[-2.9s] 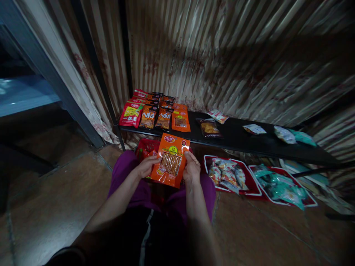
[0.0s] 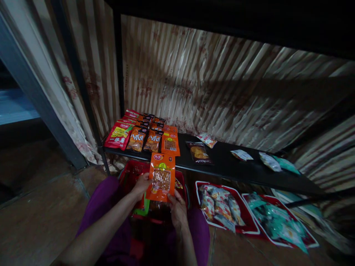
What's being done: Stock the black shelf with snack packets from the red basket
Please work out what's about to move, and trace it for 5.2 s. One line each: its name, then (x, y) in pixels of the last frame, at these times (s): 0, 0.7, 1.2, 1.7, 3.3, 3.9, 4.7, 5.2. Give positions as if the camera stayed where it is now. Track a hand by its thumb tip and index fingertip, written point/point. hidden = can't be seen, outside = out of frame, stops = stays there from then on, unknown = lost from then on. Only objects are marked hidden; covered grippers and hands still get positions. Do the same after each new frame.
orange snack stick packet: (161, 177) (174, 152) (173, 154) (172, 158) (175, 167) (169, 172) (166, 178) (166, 171)
left hand: (156, 180)/(156, 178) (170, 158)/(166, 150) (167, 159)/(167, 153) (167, 162)/(166, 156) (169, 170)/(169, 166) (164, 176)/(164, 173) (162, 181)/(160, 179) (164, 175)/(161, 171)
right hand: (167, 193)/(168, 186) (180, 162)/(181, 159) unknown

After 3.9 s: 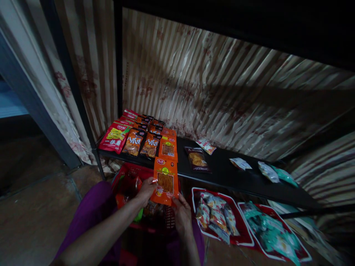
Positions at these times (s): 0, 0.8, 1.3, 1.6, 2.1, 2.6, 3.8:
orange snack stick packet: (165, 181) (162, 187) (162, 179) (165, 171) (173, 159) (189, 157) (189, 161)
orange snack stick packet: (168, 149) (168, 149) (168, 149) (168, 149) (168, 149) (169, 150) (167, 160)
left hand: (160, 185)/(160, 182) (158, 191)/(155, 188) (160, 184)/(157, 179) (162, 174)/(160, 170) (168, 161)/(169, 159) (168, 163)/(169, 155) (163, 175)/(167, 171)
right hand: (172, 197)/(174, 191) (168, 206)/(171, 197) (169, 195)/(170, 189) (175, 180)/(174, 178) (180, 164)/(179, 163) (195, 161)/(194, 161) (177, 166)/(176, 161)

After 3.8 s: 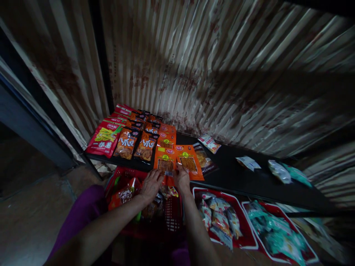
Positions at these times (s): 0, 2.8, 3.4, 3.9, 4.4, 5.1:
orange snack stick packet: (165, 163) (170, 159) (169, 151) (170, 148) (169, 147) (169, 145)
left hand: (159, 181)/(164, 176) (161, 160)/(161, 151) (161, 156)/(162, 147) (164, 158)/(163, 148) (166, 160)/(166, 152) (166, 162)/(166, 152)
right hand: (175, 170)/(174, 163) (178, 165)/(177, 165) (177, 160)/(177, 159) (176, 161)/(175, 156) (175, 161)/(173, 158) (197, 168)/(202, 164)

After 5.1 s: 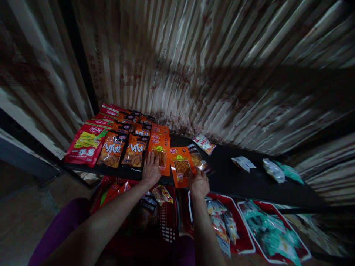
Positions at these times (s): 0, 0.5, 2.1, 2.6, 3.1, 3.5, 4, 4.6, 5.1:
orange snack stick packet: (183, 167) (180, 169) (160, 178) (158, 173) (158, 171) (159, 166) (159, 162) stops
left hand: (158, 167)/(158, 156) (157, 167)/(158, 157) (148, 181)/(150, 179) (146, 175)/(148, 174) (146, 173)/(148, 172) (148, 171)/(150, 162) (149, 170)/(152, 158) (158, 169)/(159, 159) (164, 166)/(162, 154)
right hand: (192, 172)/(196, 167) (192, 174)/(191, 172) (169, 183)/(170, 182) (168, 177)/(166, 177) (170, 175)/(167, 175) (169, 172)/(167, 172) (169, 168)/(167, 166) (170, 166)/(171, 161) (172, 149)/(174, 145)

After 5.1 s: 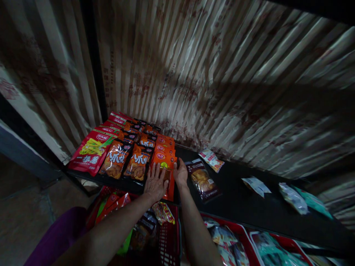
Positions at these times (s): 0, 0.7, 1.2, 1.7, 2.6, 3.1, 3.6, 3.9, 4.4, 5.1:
left hand: (167, 181)/(165, 168) (166, 181)/(165, 167) (167, 180)/(161, 166) (166, 180)/(161, 166) (167, 173)/(161, 162) (166, 173)/(160, 162) (165, 172)/(157, 161) (165, 172)/(158, 162) (164, 171)/(160, 163) (164, 169)/(160, 161)
right hand: (176, 163)/(179, 158) (171, 155)/(173, 151) (172, 155)/(173, 152) (173, 156)/(173, 152) (173, 155)/(174, 151) (171, 155)/(174, 149) (173, 157)/(175, 153) (173, 157)/(175, 153) (173, 156)/(176, 152) (174, 155)/(177, 154)

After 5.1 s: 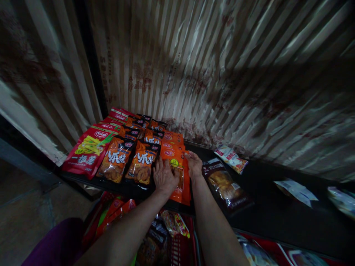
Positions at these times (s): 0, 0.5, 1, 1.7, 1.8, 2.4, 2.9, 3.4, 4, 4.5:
left hand: (174, 170)/(168, 161) (174, 170)/(167, 160) (174, 170)/(167, 160) (175, 165)/(166, 154) (174, 162)/(165, 152) (171, 158)/(164, 150) (171, 158)/(165, 151) (173, 160)/(165, 151) (179, 184)/(173, 167) (176, 182)/(171, 166)

